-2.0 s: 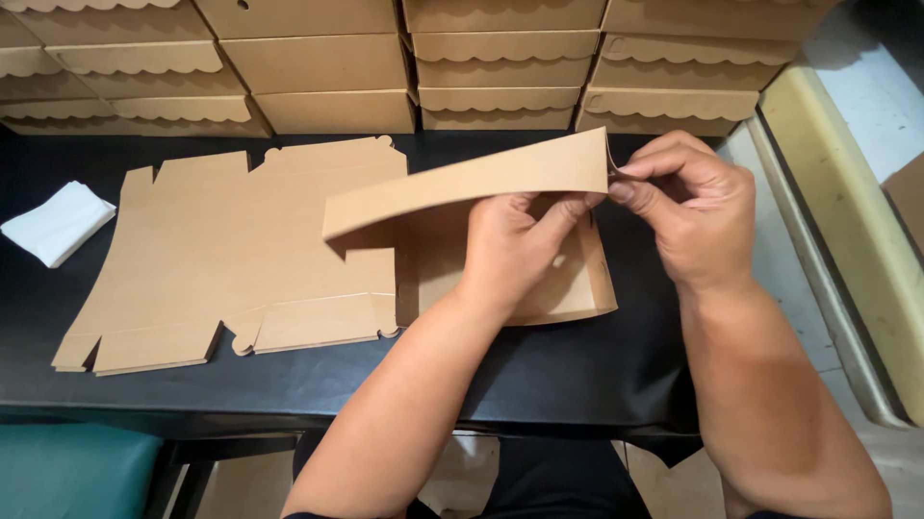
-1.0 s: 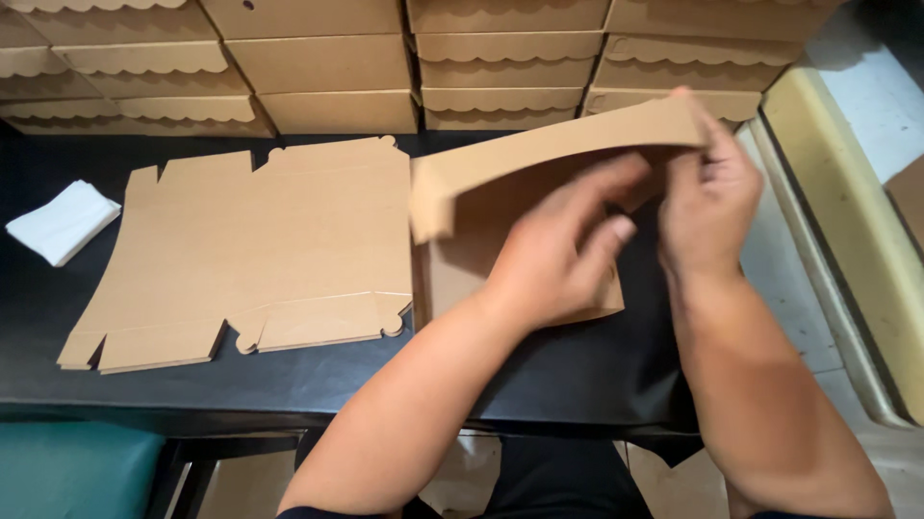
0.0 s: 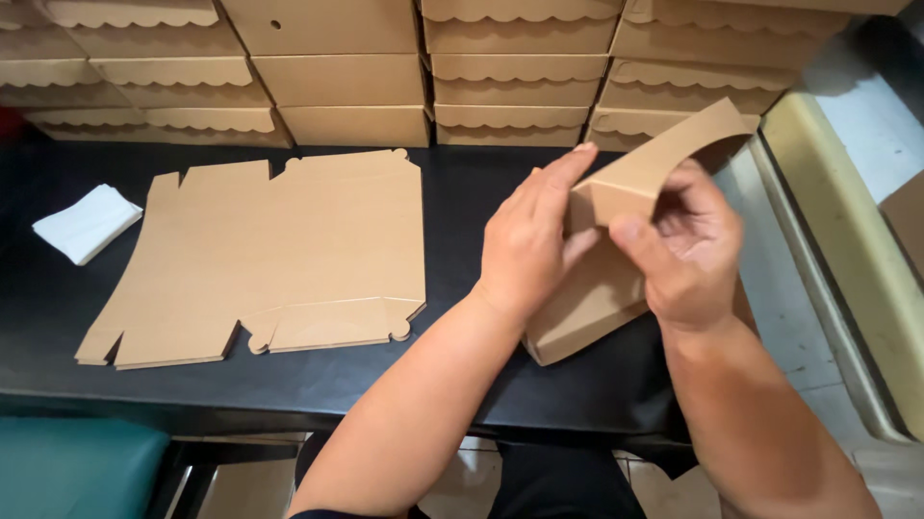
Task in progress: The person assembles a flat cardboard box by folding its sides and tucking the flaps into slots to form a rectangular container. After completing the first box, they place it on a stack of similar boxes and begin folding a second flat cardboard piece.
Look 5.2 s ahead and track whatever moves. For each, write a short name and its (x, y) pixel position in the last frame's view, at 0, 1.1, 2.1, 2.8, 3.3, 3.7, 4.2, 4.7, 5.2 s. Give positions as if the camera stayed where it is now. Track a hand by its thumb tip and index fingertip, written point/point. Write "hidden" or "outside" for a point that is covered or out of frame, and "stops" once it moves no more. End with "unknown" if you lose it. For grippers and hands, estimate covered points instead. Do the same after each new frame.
brown cardboard box with hinged lid: (624, 231) (617, 221) (619, 219) (618, 221) (614, 222) (614, 223) (613, 220) (618, 217) (624, 210)
left hand: (595, 230)/(587, 149) (583, 204)/(570, 184) (580, 195)/(575, 186) (581, 198)/(572, 190) (580, 201)/(570, 191) (578, 198)/(566, 192) stops
right hand: (630, 220)/(644, 192) (638, 197)/(656, 185) (615, 195)/(611, 180) (611, 199)/(610, 185) (611, 205)/(619, 192) (603, 202)/(613, 200) (600, 206)/(608, 202) (599, 202)/(604, 192) (595, 200)/(596, 191)

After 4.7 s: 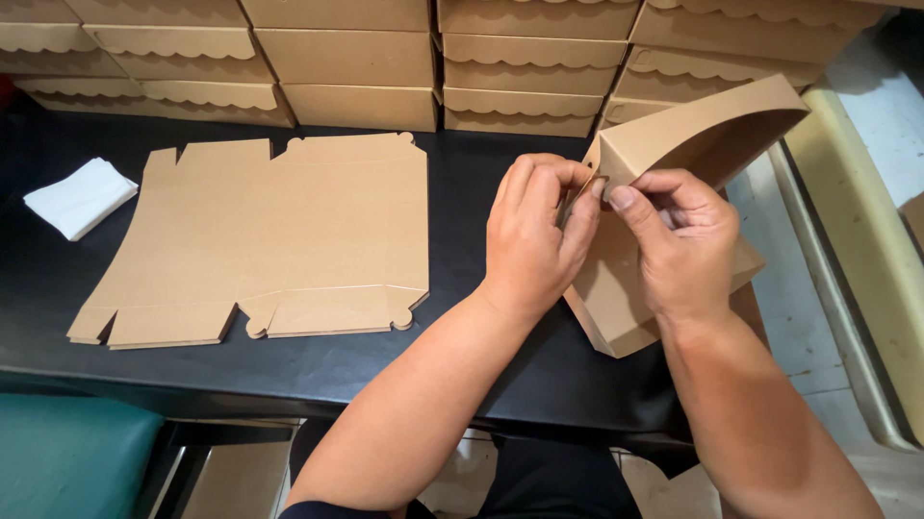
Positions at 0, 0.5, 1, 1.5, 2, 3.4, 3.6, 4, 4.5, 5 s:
brown cardboard box with hinged lid: (642, 209) (648, 202) (648, 201) (646, 204) (640, 214) (658, 217) (656, 219) (656, 214) (607, 197) (602, 190)
left hand: (596, 184)/(583, 180) (599, 189)/(584, 180) (598, 192)/(584, 180) (595, 188)/(582, 182) (610, 201)/(595, 192) (626, 227)/(621, 142) (617, 208)/(605, 132) (632, 272)/(614, 139) (531, 182)/(503, 162) (504, 150)/(508, 167)
right hand: (622, 193)/(627, 183) (617, 191)/(618, 182) (619, 190)/(626, 185) (615, 195)/(618, 185) (627, 197)/(627, 178) (625, 206)/(599, 175) (630, 197)/(623, 172) (631, 195)/(643, 187) (695, 158)/(732, 107) (702, 140)/(713, 118)

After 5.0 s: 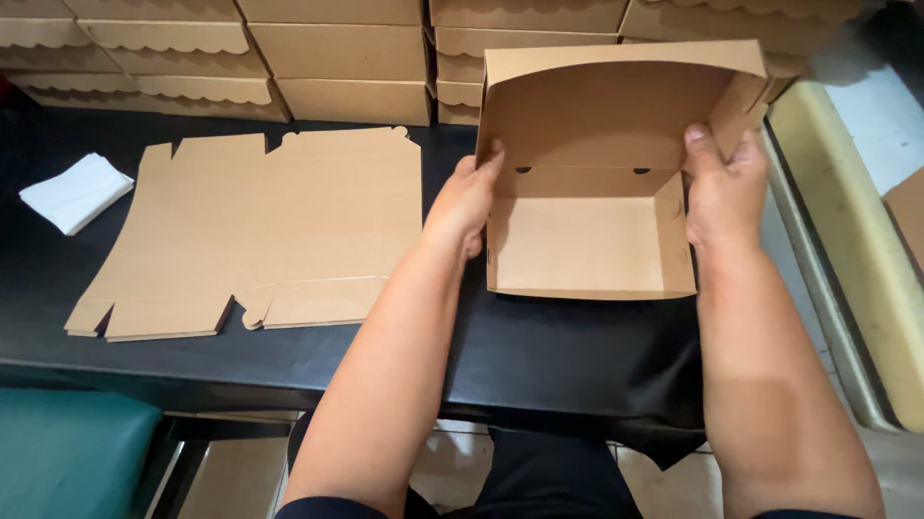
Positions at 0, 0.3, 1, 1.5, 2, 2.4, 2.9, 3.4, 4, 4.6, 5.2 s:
brown cardboard box with hinged lid: (595, 180) (603, 168) (574, 161) (570, 172) (574, 172) (563, 168) (552, 183) (555, 203) (541, 240) (537, 230) (531, 220)
left hand: (498, 141)/(503, 158) (520, 139)/(523, 154) (498, 139)/(469, 132) (517, 149)/(476, 117) (517, 146)/(492, 121) (510, 141)/(472, 125) (447, 167)/(451, 109) (455, 200)/(455, 157) (451, 212)/(453, 188) (480, 302)/(429, 243) (527, 322)/(518, 300)
right hand: (693, 129)/(704, 107) (700, 125)/(727, 101) (655, 144)/(652, 113) (636, 162)/(640, 118) (638, 159)/(638, 122) (682, 133)/(649, 119) (650, 184)/(650, 127) (653, 199)/(652, 146) (631, 268)/(626, 198) (635, 283)/(631, 224) (621, 280)/(622, 228)

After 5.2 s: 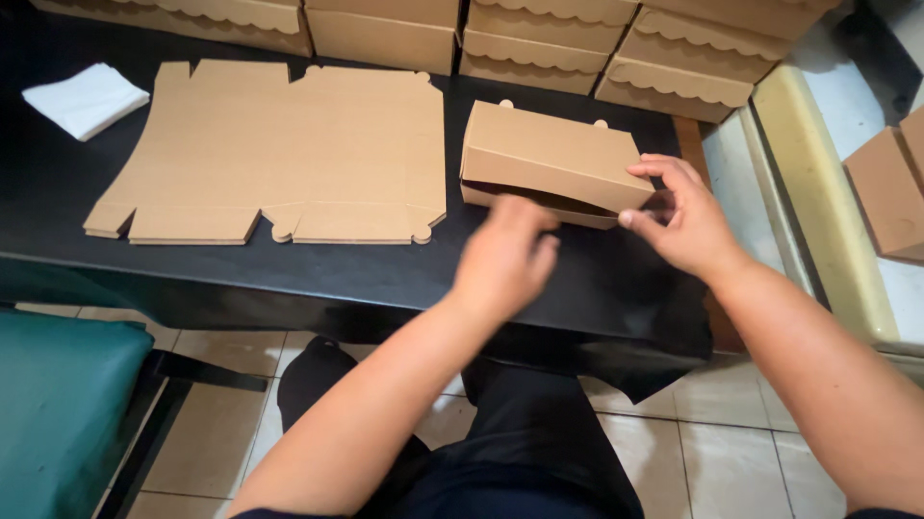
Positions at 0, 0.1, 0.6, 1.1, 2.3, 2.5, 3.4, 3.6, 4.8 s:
brown cardboard box with hinged lid: (552, 163) (549, 163) (550, 160) (549, 157) (542, 147) (554, 149) (548, 141) stops
left hand: (550, 244)/(547, 222) (579, 256)/(584, 220) (587, 233)/(599, 215) (580, 235)/(592, 209) (468, 183)/(453, 154) (473, 182)/(462, 162) (486, 161)/(477, 154) (489, 162)/(480, 156) (474, 154)/(460, 121)
right hand: (626, 219)/(632, 171) (628, 211)/(630, 170) (637, 178)/(633, 168) (638, 178)/(636, 166) (535, 200)/(542, 142) (518, 182)/(517, 121) (519, 172)/(524, 107) (519, 174)/(523, 108) (518, 187)/(504, 111)

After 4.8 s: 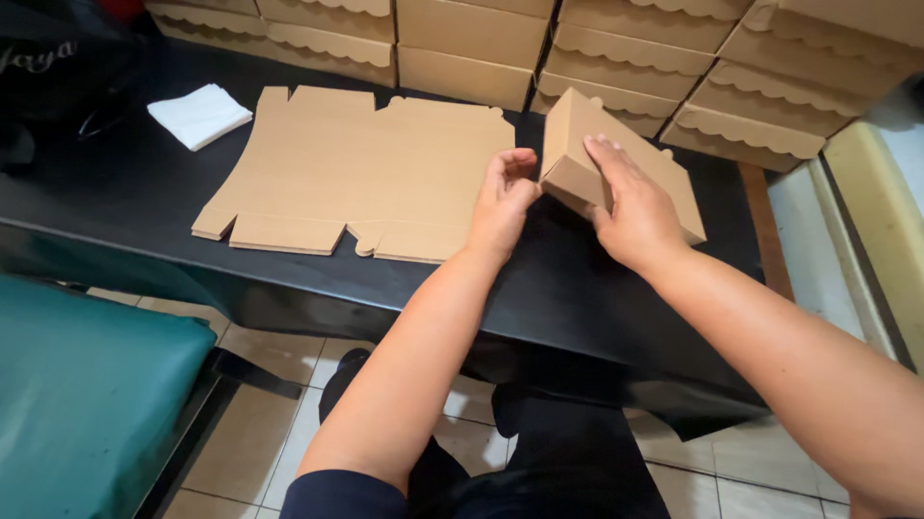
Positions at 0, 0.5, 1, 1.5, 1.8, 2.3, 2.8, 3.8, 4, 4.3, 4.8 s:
brown cardboard box with hinged lid: (618, 167) (610, 179) (593, 166) (623, 156) (635, 168) (627, 189) (626, 200) (616, 203) (631, 202) (620, 204) (650, 166)
left hand: (546, 179)/(534, 148) (558, 178)/(526, 150) (545, 176)/(516, 147) (554, 185)/(529, 135) (550, 196)/(540, 139) (561, 176)/(542, 147) (568, 194)/(553, 159) (531, 181)/(540, 156) (551, 175)/(537, 141) (539, 160)/(548, 154) (574, 179)/(573, 160)
right hand: (589, 213)/(586, 142) (590, 226)/(584, 174) (618, 222)/(645, 159) (690, 205)/(683, 185) (676, 225)/(677, 186) (650, 234)/(661, 200) (701, 213)/(697, 183) (669, 229)/(694, 191) (709, 196)/(714, 177) (696, 202)/(698, 169) (726, 224)/(736, 195)

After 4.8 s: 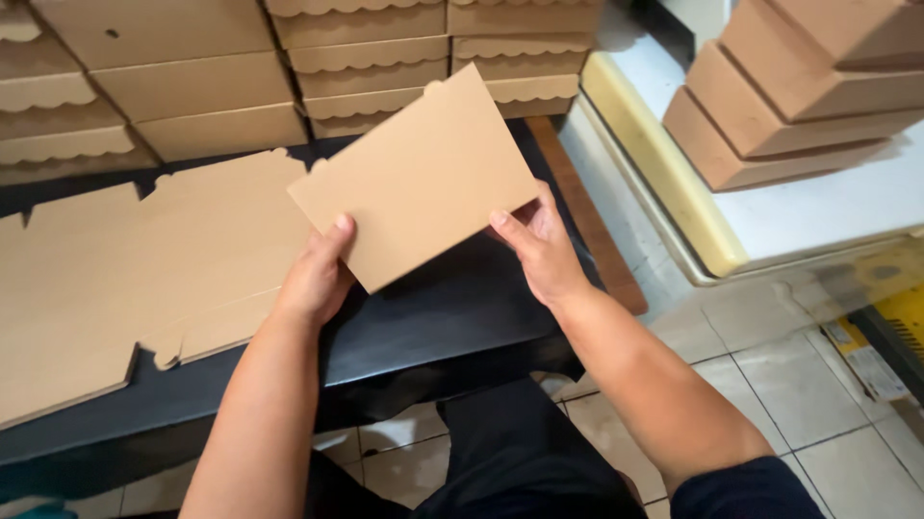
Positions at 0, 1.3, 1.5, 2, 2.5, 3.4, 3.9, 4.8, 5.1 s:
brown cardboard box with hinged lid: (416, 179) (898, 251) outside outside outside outside hidden hidden hidden
left hand: (346, 219)/(355, 192) (442, 288)/(433, 259) (464, 305)/(443, 267) (474, 308)/(458, 268) (482, 306)/(463, 267) (484, 303)/(466, 264) (526, 292)/(518, 260) (85, 352)/(29, 345) (19, 377)/outside
right hand: (497, 212)/(503, 178) outside outside outside outside outside (923, 246)/outside (327, 344)/(318, 286) (298, 350)/(286, 301)

